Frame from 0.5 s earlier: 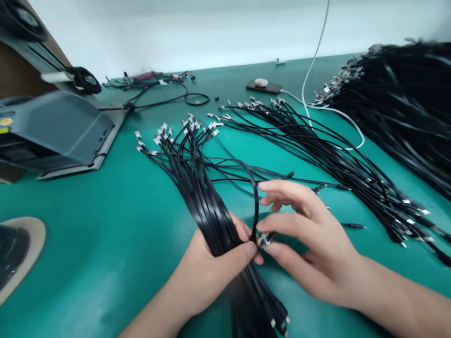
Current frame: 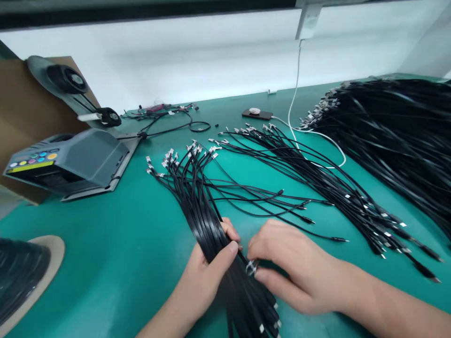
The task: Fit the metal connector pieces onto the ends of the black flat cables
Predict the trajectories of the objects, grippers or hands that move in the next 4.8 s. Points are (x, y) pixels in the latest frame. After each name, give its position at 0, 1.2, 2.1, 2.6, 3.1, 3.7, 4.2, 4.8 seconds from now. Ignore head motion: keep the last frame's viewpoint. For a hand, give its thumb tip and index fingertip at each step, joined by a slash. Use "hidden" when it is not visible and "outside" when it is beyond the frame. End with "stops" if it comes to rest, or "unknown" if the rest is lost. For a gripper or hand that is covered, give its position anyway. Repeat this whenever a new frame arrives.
small metal clippers: (252, 268) (259, 232) (256, 243) (254, 246) (254, 244) (262, 239) (252, 251) (250, 249)
single black flat cable: (215, 207) (242, 184) (239, 182) (238, 182) (236, 181) (228, 187) (235, 185) (234, 184)
left hand: (235, 241)/(236, 241) (239, 236)/(236, 214) (249, 251)/(243, 241) (250, 251)/(242, 242) (248, 250)/(243, 243) (252, 256)/(240, 248) (255, 264)/(235, 256) (255, 267)/(235, 255)
right hand: (259, 273)/(251, 268) (257, 237)/(252, 238) (261, 248)/(254, 243) (259, 252)/(252, 245) (260, 248)/(252, 243) (265, 245)/(259, 235) (257, 253)/(250, 243) (255, 255)/(251, 243)

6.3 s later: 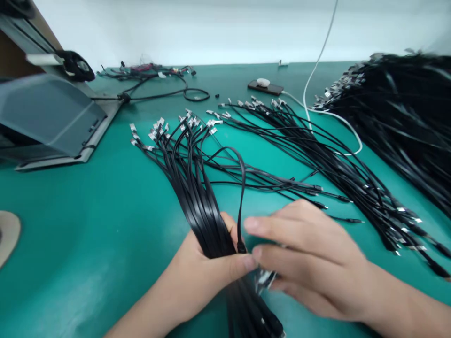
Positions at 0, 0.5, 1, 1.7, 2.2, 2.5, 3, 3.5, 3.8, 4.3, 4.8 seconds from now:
bundle of black flat cables: (204, 221) (195, 220) (188, 221) (199, 226) (202, 225) (199, 230) (198, 225) (198, 226) (199, 225) (196, 226) (200, 227)
small metal clippers: (265, 279) (266, 258) (241, 279) (264, 226) (265, 256) (281, 199) (267, 258) (264, 272) (257, 267) (294, 189) (284, 265)
single black flat cable: (240, 159) (233, 203) (227, 203) (241, 192) (241, 192) hidden hidden hidden hidden hidden hidden
left hand: (262, 262)/(234, 249) (217, 226)/(232, 256) (197, 211)/(224, 264) (228, 260)/(236, 230) (240, 246)/(234, 226) (244, 243)/(236, 227) (237, 229)/(231, 216) (236, 229)/(232, 220) (240, 235)/(233, 224) (235, 227)/(230, 224) (233, 226)/(232, 220)
right hand: (267, 275)/(252, 256) (277, 268)/(259, 255) (244, 281)/(249, 274) (266, 228)/(262, 247) (249, 267)/(261, 267) (270, 200)/(277, 207) (252, 265)/(263, 266) (243, 311)/(257, 287) (232, 290)/(252, 281) (277, 187)/(288, 195) (251, 268)/(264, 271)

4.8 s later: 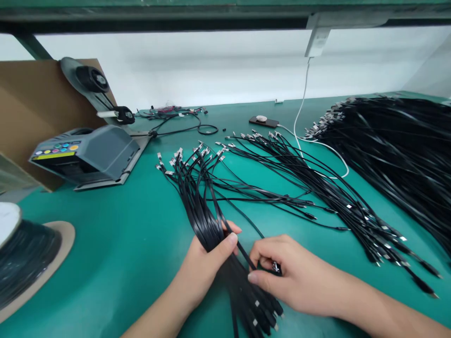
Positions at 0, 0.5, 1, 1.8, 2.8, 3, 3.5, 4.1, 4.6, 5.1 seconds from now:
small metal clippers: (276, 269) (281, 243) (277, 253) (276, 227) (262, 231) (262, 232) (250, 241) (253, 242) stops
single black flat cable: (220, 214) (239, 186) (194, 216) (214, 201) (217, 185) (212, 189) (240, 183) (244, 181) (233, 187) (237, 184)
left hand: (236, 234)/(235, 231) (249, 246)/(245, 240) (244, 240)/(242, 245) (242, 239)/(243, 241) (240, 237)/(243, 239) (238, 236)/(241, 236) (240, 240)/(240, 243) (240, 240)/(240, 240) (245, 249)/(238, 243) (251, 257)/(237, 248)
right hand: (250, 271)/(260, 273) (255, 235)/(244, 229) (250, 251)/(253, 258) (266, 224)/(271, 231) (262, 232)/(250, 234) (264, 236)/(257, 229) (255, 247)/(245, 237) (256, 249)/(250, 237) (257, 251)/(256, 245) (256, 250)/(253, 243)

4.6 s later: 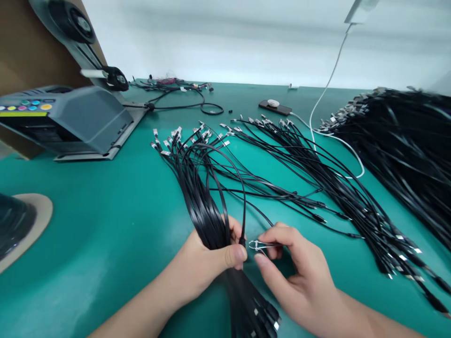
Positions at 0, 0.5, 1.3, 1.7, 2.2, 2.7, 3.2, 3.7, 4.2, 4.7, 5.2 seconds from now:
bundle of black flat cables: (209, 227) (209, 228) (209, 227) (209, 227) (210, 227) (209, 227) (210, 228) (210, 226) (210, 226) (200, 219) (198, 220)
small metal clippers: (259, 246) (257, 244) (254, 245) (253, 243) (255, 245) (254, 243) (253, 247) (265, 256) (265, 268) (252, 243) (252, 245)
single black flat cable: (238, 176) (243, 173) (241, 175) (239, 178) (241, 177) (240, 178) (238, 178) (238, 175) (206, 194) (230, 201) (254, 203)
left hand: (248, 250)/(239, 239) (254, 258)/(237, 245) (253, 257)/(236, 246) (252, 253)/(236, 245) (251, 254)/(235, 244) (254, 262)/(236, 246) (256, 268)/(234, 244) (254, 262)/(236, 244) (243, 239)/(243, 236) (234, 220)/(235, 248) (229, 217)/(230, 247)
right hand: (261, 252)/(261, 246) (259, 250)/(258, 242) (255, 251)/(255, 243) (255, 249)/(254, 243) (256, 251)/(256, 245) (255, 251)/(254, 243) (254, 254)/(253, 245) (269, 258)/(260, 247) (271, 277)/(256, 264) (259, 251)/(249, 248) (261, 246)/(256, 247)

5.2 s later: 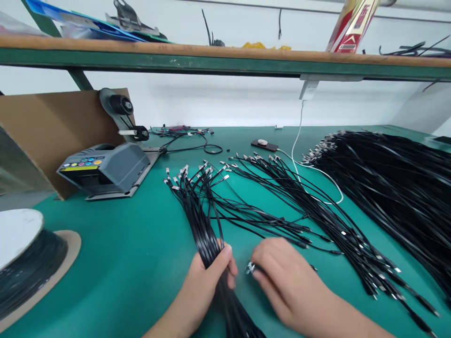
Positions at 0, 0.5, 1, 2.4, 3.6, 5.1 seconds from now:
bundle of black flat cables: (207, 246) (212, 248) (214, 248) (221, 250) (203, 245) (220, 255)
small metal clippers: (251, 269) (266, 248) (262, 285) (262, 270) (281, 239) (278, 267)
single black flat cable: (247, 228) (258, 229) (258, 229) (258, 229) hidden hidden
single black flat cable: hidden hidden hidden hidden (255, 265) (284, 204)
left hand: (231, 242)/(233, 270) (236, 266)/(235, 252) (233, 245)/(241, 246) (233, 281)/(245, 246) (218, 239)/(220, 255) (251, 268)/(246, 261)
right hand: (258, 269)/(254, 270) (267, 250)/(259, 253) (242, 295)/(236, 298) (254, 278)/(253, 278) (282, 243)/(276, 221) (260, 260)/(251, 246)

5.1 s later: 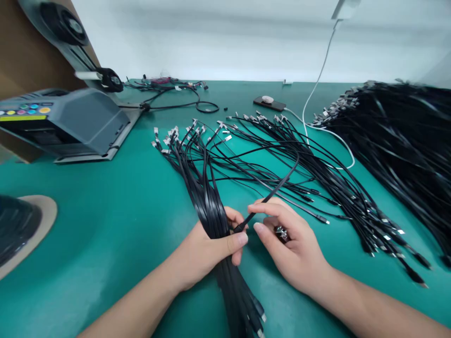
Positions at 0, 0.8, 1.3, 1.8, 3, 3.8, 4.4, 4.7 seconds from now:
bundle of black flat cables: (214, 221) (208, 216) (210, 219) (212, 219) (212, 218) (205, 214) (208, 219) (207, 218)
small metal clippers: (281, 234) (278, 255) (271, 219) (262, 234) (253, 234) (269, 273) (287, 190) (260, 262)
single black flat cable: (295, 164) (243, 133) (220, 125) (217, 123) (286, 154) (291, 174) (259, 173) (287, 209)
left hand: (249, 235)/(243, 227) (245, 232)/(241, 230) (244, 229)/(235, 228) (247, 234)/(238, 230) (251, 241)/(234, 229) (232, 219)/(232, 233) (237, 238)/(237, 220) (238, 223)/(237, 218)
right hand: (259, 226)/(250, 212) (252, 244)/(249, 241) (264, 221)/(256, 216) (265, 238)/(256, 228) (256, 244)/(254, 233) (282, 281)/(260, 263) (289, 191)/(282, 185) (250, 265)/(254, 269)

